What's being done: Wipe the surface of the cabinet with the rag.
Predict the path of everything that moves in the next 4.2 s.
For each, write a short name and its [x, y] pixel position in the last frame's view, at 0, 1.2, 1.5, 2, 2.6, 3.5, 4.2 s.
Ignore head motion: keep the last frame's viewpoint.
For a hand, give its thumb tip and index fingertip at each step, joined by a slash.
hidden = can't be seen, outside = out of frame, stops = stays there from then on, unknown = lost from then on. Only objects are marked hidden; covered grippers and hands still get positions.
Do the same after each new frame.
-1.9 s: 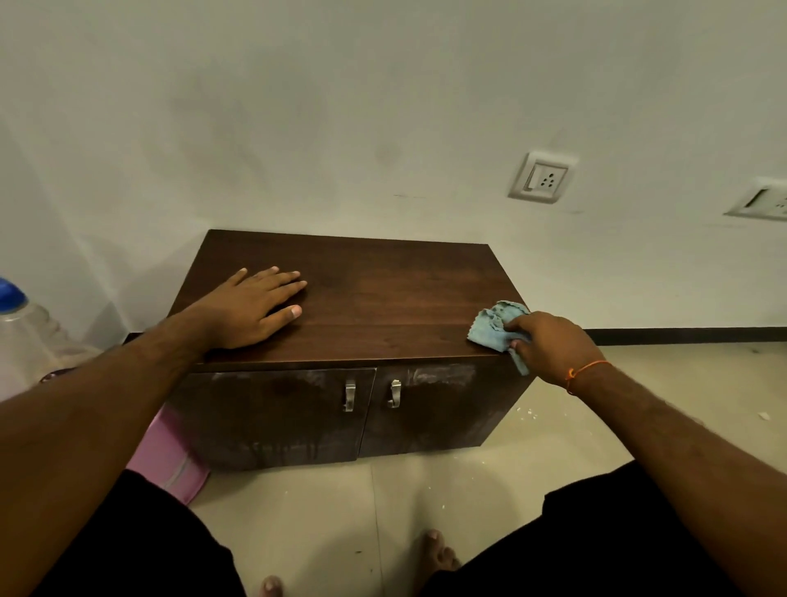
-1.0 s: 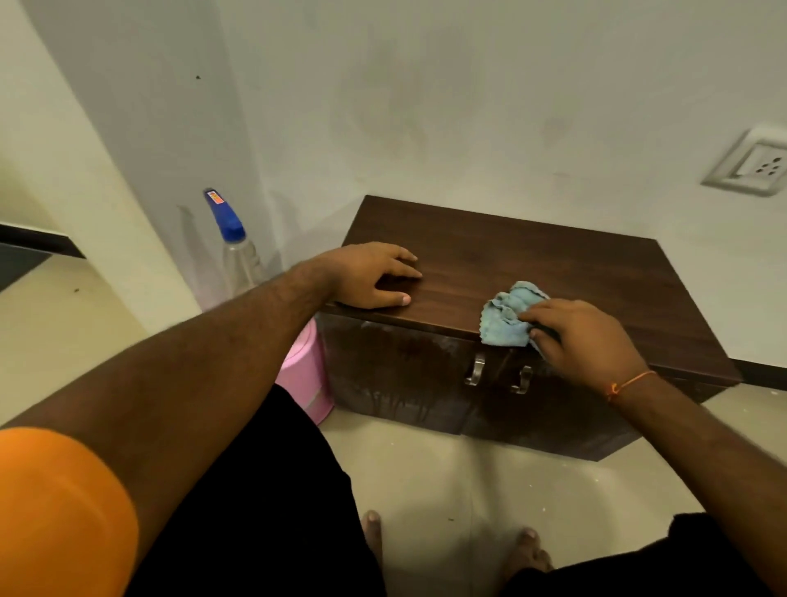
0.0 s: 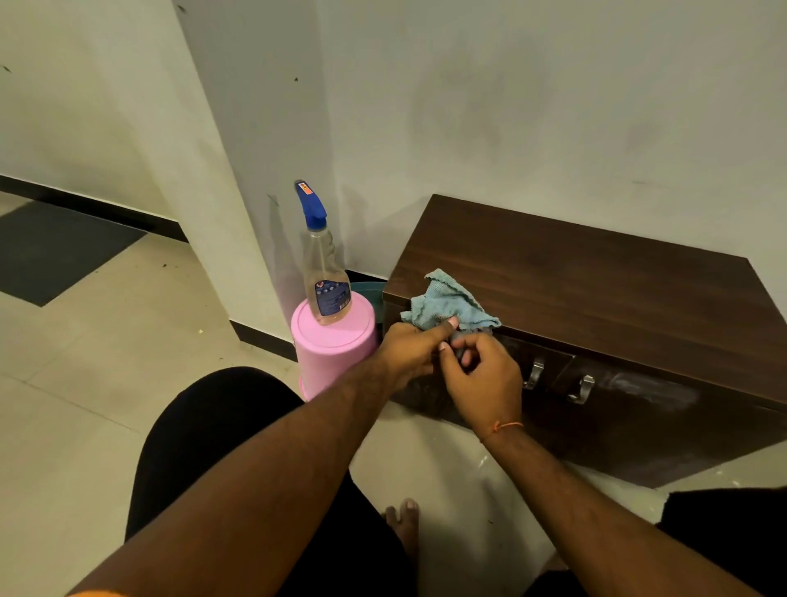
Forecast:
light blue cleaning rag: [448, 306] [408, 339] [427, 350] [483, 348] [509, 344] [454, 405] [427, 408]
left hand: [457, 322]/[455, 334] [401, 351]/[410, 345] [427, 363]/[433, 362] [477, 354]/[484, 362] [503, 348]/[510, 358] [456, 416]/[469, 418] [433, 414]/[438, 414]
right hand: [443, 350]/[451, 347] [413, 352]/[409, 365] [437, 355]/[432, 367] [500, 359]/[489, 371] [526, 355]/[513, 367] [464, 412]/[456, 411] [437, 418]/[426, 417]

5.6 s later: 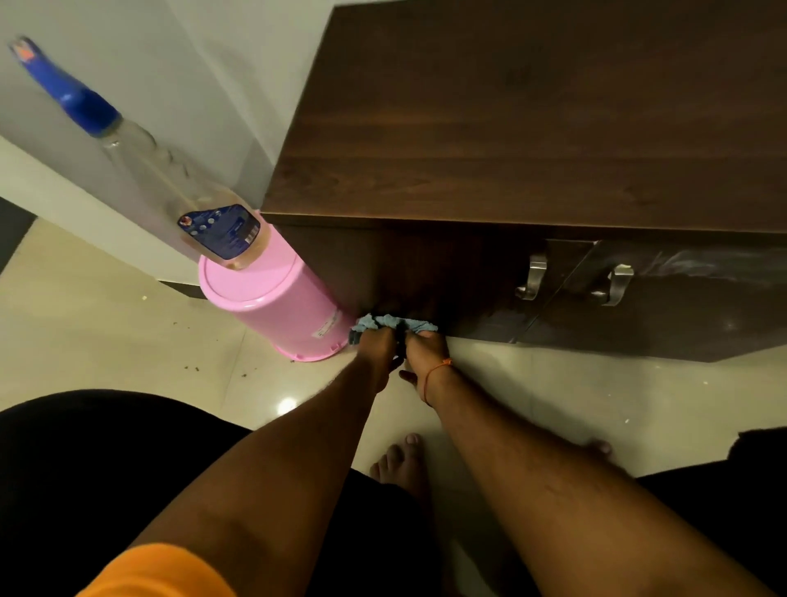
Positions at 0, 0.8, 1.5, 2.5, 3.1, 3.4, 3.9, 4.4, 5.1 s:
light blue cleaning rag: [393, 325] [507, 328] [514, 324] [546, 311] [576, 262] [587, 247] [598, 245] [658, 252] [714, 262]
left hand: [397, 333]/[406, 327] [503, 339]/[502, 332] [508, 340]/[507, 331] [534, 323]/[541, 320] [588, 273]/[583, 313] [593, 264]/[590, 315] [600, 257]/[596, 312] [646, 270]/[663, 317] [684, 292]/[721, 292]
right hand: [409, 337]/[397, 330] [515, 338]/[512, 339] [530, 336]/[519, 333] [549, 319]/[547, 318] [597, 274]/[580, 281] [596, 270]/[588, 273] [609, 263]/[602, 274] [678, 250]/[661, 292] [706, 266]/[727, 279]

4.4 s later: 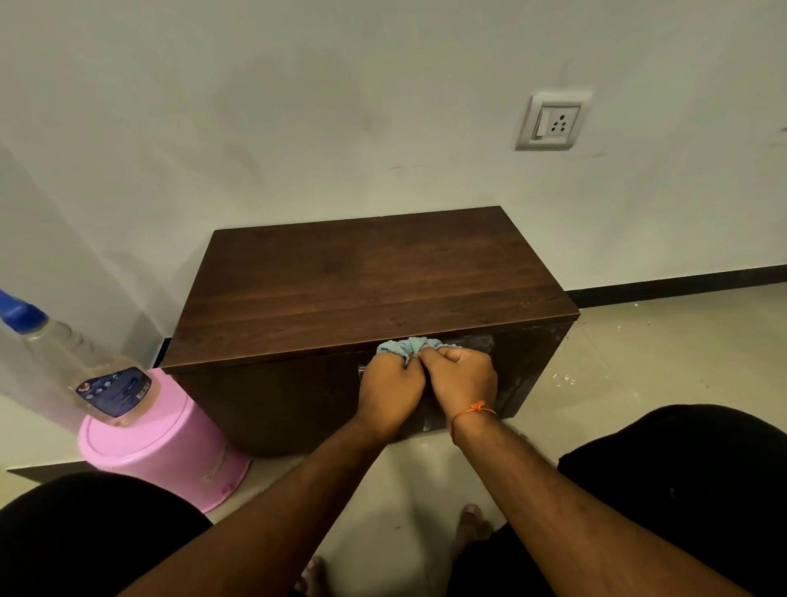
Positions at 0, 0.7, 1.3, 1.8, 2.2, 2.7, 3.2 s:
light blue cleaning rag: [413, 348] [446, 349] [467, 348] [488, 356] [517, 351] [538, 334] [548, 344]
left hand: [413, 359]/[423, 382] [440, 368]/[456, 364] [460, 358]/[474, 355] [482, 363]/[495, 362] [507, 364]/[517, 361] [527, 347]/[534, 358] [530, 358]/[542, 375]
right hand: [423, 346]/[421, 369] [442, 351]/[452, 356] [470, 348]/[477, 347] [490, 352]/[499, 351] [518, 353]/[526, 348] [545, 337]/[559, 330] [555, 345]/[562, 341]

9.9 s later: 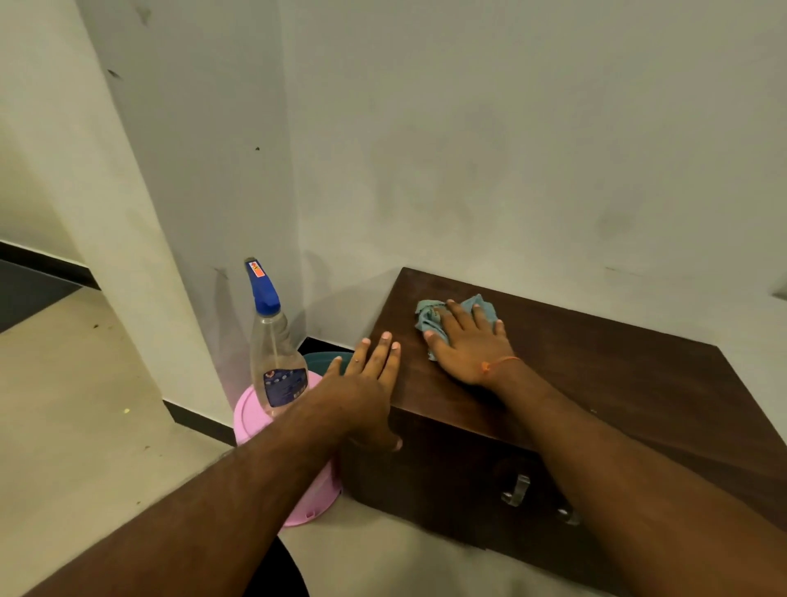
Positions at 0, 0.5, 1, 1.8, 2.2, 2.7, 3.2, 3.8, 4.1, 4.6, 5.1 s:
light blue cleaning rag: [453, 320] [441, 288] [439, 289] [530, 337] [631, 409] [690, 449] [737, 505] [534, 505] [521, 496] [519, 502] [531, 489]
left hand: [398, 443]/[398, 341] [411, 434]/[407, 332] [444, 441]/[444, 330] [487, 448]/[482, 332] [498, 453]/[496, 334] [509, 473]/[529, 368] [512, 475]/[544, 404] [516, 536]/[492, 537] [487, 473]/[484, 480] [501, 507]/[501, 511] [510, 487]/[507, 469]
right hand: [422, 329]/[431, 305] [429, 297]/[437, 280] [438, 305]/[441, 286] [508, 353]/[511, 329] [637, 429]/[629, 393] [690, 480]/[679, 434] [722, 530]/[732, 519] [551, 496]/[530, 484] [530, 501]/[538, 498] [517, 510]/[523, 509] [537, 493]/[542, 486]

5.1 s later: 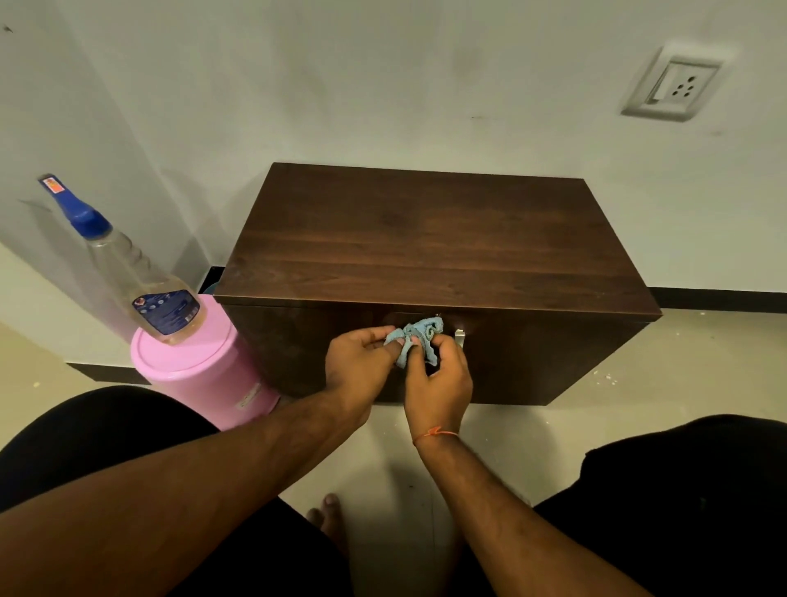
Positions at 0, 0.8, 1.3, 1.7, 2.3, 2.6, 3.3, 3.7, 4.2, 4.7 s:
light blue cleaning rag: [416, 340] [417, 343] [466, 364] [463, 338] [466, 342] [465, 355] [464, 351] [462, 347] [462, 344] [508, 371]
left hand: [398, 343]/[395, 330] [399, 338]/[401, 326] [451, 367]/[453, 356] [447, 353]/[447, 344] [448, 345]/[450, 336] [450, 357]/[454, 349] [448, 353]/[454, 345] [446, 356]/[452, 348] [446, 349]/[450, 341] [505, 383]/[515, 383]
right hand: [419, 341]/[426, 336] [420, 341]/[421, 345] [470, 367]/[471, 368] [467, 350]/[470, 351] [468, 348]/[470, 350] [466, 363]/[466, 362] [466, 357]/[468, 350] [465, 358]/[467, 352] [467, 352]/[468, 347] [513, 378]/[517, 372]

